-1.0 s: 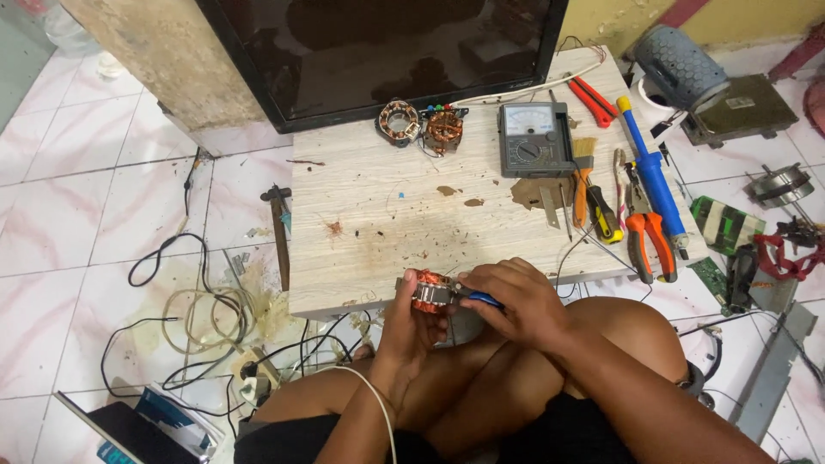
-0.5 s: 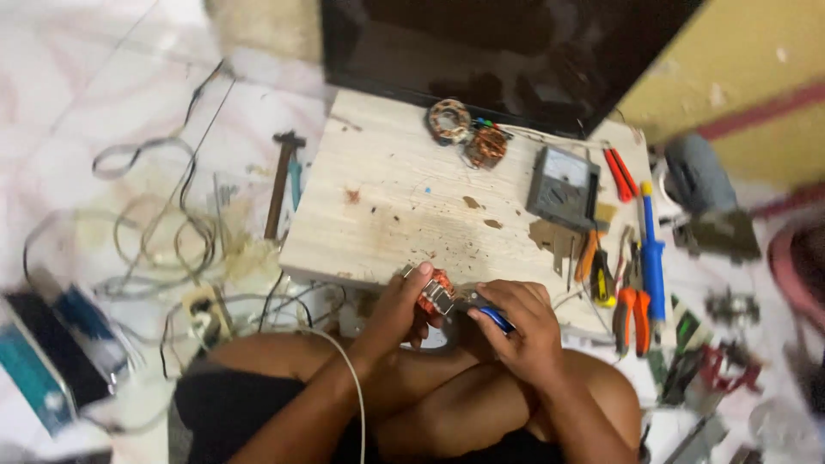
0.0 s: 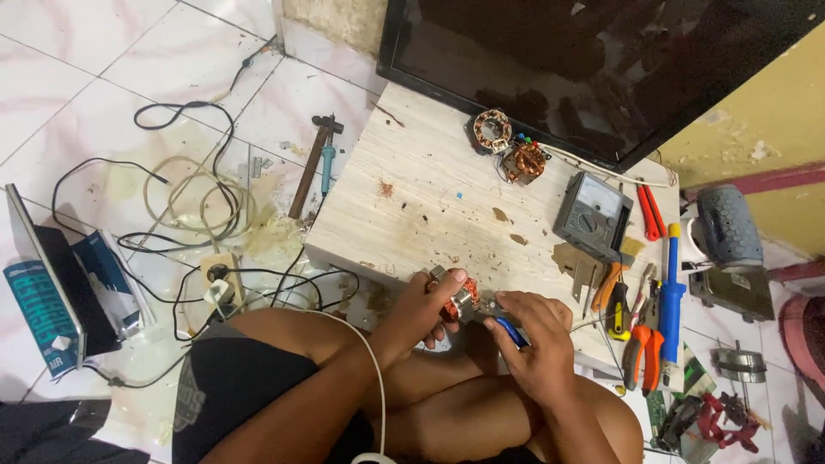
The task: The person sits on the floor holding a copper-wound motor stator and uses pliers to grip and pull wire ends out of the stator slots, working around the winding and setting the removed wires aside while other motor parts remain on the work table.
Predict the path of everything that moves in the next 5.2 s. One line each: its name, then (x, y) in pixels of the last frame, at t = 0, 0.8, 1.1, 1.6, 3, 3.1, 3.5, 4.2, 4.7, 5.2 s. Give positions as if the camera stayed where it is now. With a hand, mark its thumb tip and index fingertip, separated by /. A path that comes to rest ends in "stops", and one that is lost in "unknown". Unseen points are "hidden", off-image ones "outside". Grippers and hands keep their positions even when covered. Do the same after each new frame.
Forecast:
blue-handled pliers: (505, 325) (502, 321) (535, 316) (513, 322) (511, 321) (504, 330) (523, 314) (519, 322) (507, 318) (516, 314)
left hand: (460, 273)/(447, 295) (466, 276)/(458, 299) (454, 264)/(461, 308) (465, 267)/(451, 291) (474, 276)/(456, 278) (469, 274)/(455, 276) (455, 265)/(452, 267) (461, 283)/(455, 279) (467, 290)/(480, 302) (481, 299)/(461, 269)
right hand: (487, 326)/(497, 301) (486, 326)/(495, 300) (512, 315)/(526, 291) (493, 316)/(502, 294) (501, 318)/(495, 309) (521, 305)/(508, 306) (504, 313)/(519, 291) (501, 314)/(513, 292) (496, 321)/(490, 307) (503, 314)/(509, 299)

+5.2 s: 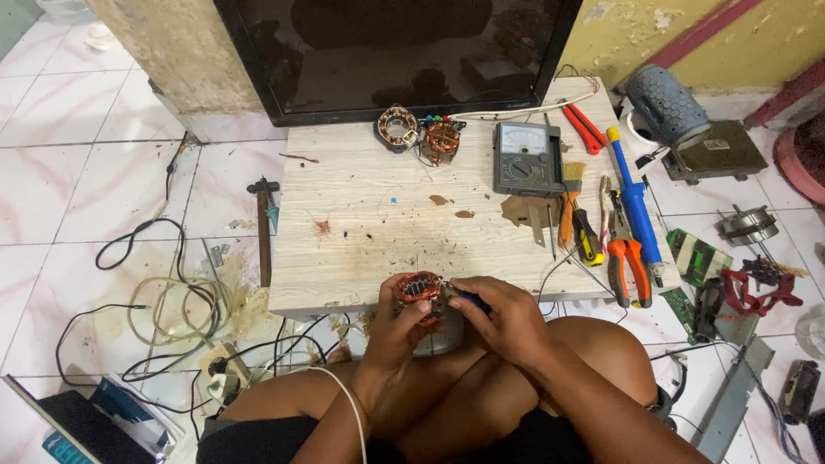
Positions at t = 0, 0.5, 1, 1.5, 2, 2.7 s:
left hand: (430, 297)/(413, 273) (431, 285)/(424, 274) (426, 286)/(426, 280) (422, 284)/(424, 281) (424, 285)/(424, 282) (419, 290)/(430, 283)

